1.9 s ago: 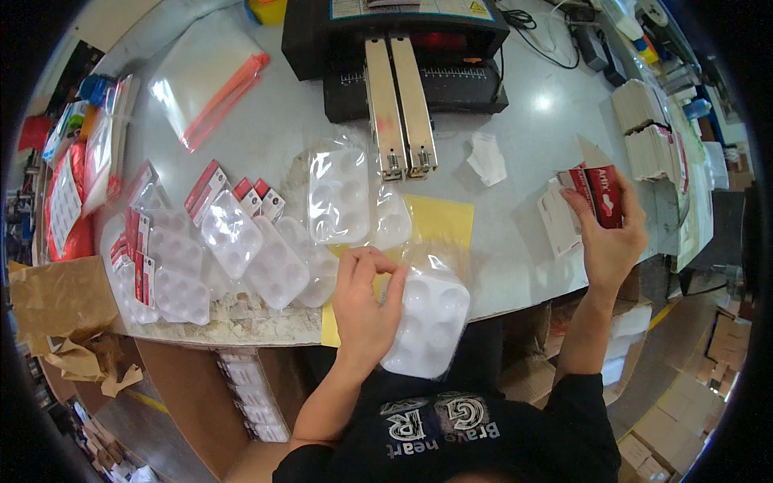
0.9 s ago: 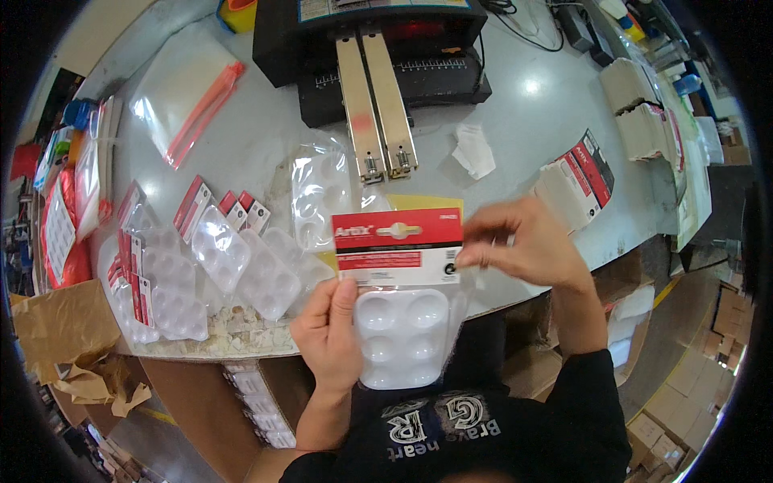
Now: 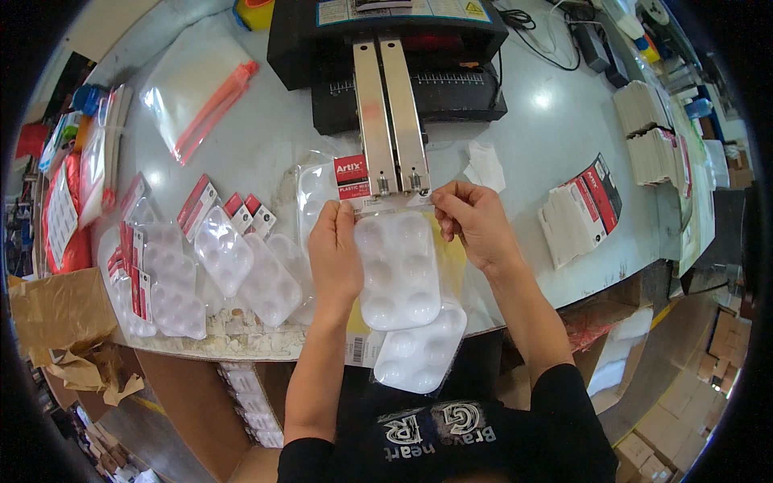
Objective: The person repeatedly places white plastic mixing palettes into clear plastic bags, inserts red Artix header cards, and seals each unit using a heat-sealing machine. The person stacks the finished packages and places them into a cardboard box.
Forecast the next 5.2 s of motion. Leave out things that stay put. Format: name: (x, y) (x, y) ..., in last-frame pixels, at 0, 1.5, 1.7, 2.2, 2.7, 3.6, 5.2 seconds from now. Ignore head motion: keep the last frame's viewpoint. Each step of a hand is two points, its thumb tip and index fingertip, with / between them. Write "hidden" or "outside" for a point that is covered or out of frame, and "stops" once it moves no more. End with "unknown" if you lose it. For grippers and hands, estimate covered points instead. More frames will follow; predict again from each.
red Artix header card: (368, 181) (206, 215) stops
bagged white mixing palette: (397, 270) (213, 283) stops
bagged white mixing palette: (315, 193) (345, 207) (345, 207) (342, 209) (344, 210) (209, 259) (389, 352)
red Artix header card: (599, 194) (597, 194) (598, 192) (598, 191) (598, 192) (603, 197) (382, 263)
left hand: (344, 203)/(353, 223) (306, 166)/(286, 171) (304, 160)/(288, 168) (306, 167)/(286, 175) (315, 165)/(292, 171) (126, 245)/(148, 234) (331, 293)/(349, 294)
right hand: (436, 196)/(436, 205) (575, 201)/(604, 178) (577, 201)/(604, 178) (576, 199)/(605, 178) (576, 198)/(604, 177) (585, 202)/(614, 183) (454, 298)/(446, 301)

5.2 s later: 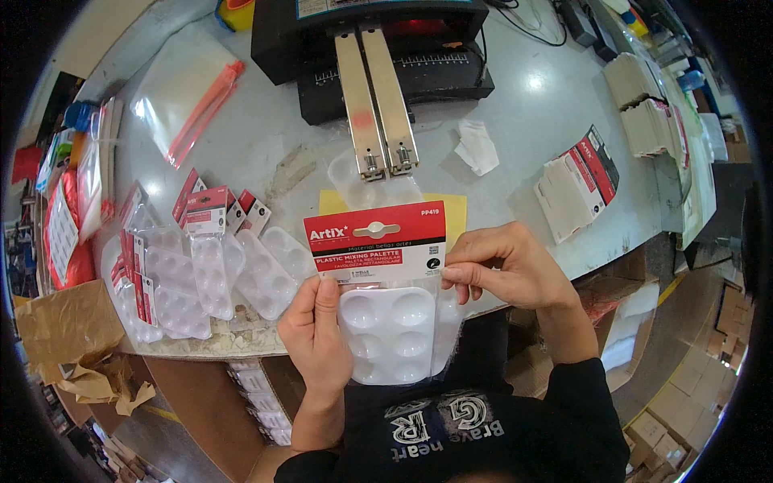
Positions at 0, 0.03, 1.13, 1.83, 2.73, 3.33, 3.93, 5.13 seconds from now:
bagged white mixing palette: (388, 334) (388, 334) (363, 274) (223, 305) stops
red Artix header card: (376, 244) (375, 244) (335, 186) (192, 246) stops
bagged white mixing palette: (368, 185) (368, 185) (368, 185) (352, 197) (399, 328) (396, 335) (395, 281) (241, 234)
red Artix header card: (594, 168) (594, 168) (594, 168) (593, 163) (412, 242) (391, 244) (381, 195) (206, 184)
left hand: (328, 279)/(347, 279) (327, 279)/(345, 279) (288, 209)/(294, 213) (302, 169)/(294, 179) (356, 278)/(363, 272) (338, 266)/(353, 274) (334, 210)/(353, 228) (400, 281)/(379, 280)
right hand: (451, 275)/(444, 280) (452, 275)/(445, 279) (510, 170)/(496, 179) (572, 180)/(600, 152) (438, 262)/(445, 236) (443, 266)/(449, 278) (435, 207)/(436, 218) (571, 181)/(601, 138)

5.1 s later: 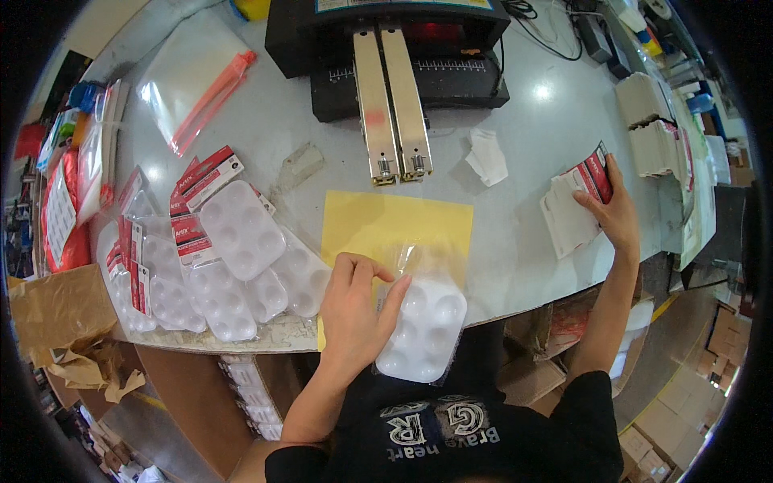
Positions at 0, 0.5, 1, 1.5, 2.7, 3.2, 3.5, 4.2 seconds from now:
bagged white mixing palette: (423, 326) (427, 333) (424, 339) (403, 327) (260, 249) (311, 219) stops
red Artix header card: (593, 179) (509, 249) (445, 264) (403, 240) (240, 190) (279, 157) stops
bagged white mixing palette: hidden hidden hidden hidden (421, 326) (422, 325) (432, 329) (404, 332)
red Artix header card: hidden (601, 184) (601, 184) (601, 184) (594, 175) (599, 192) (455, 260) (411, 245)
left hand: (402, 286)/(380, 284) (404, 291)/(403, 277) (404, 294)/(403, 294) (347, 273)/(362, 275) (277, 244)/(260, 237) (405, 281)/(411, 280) (410, 296)/(418, 283) (364, 276)/(375, 276)
right hand: (577, 197)/(609, 156) (497, 267)/(507, 222) (441, 290)/(455, 250) (459, 268)/(459, 278) (593, 176)/(609, 159) (569, 196)/(598, 171) (446, 287)/(454, 243) (459, 258)/(471, 246)

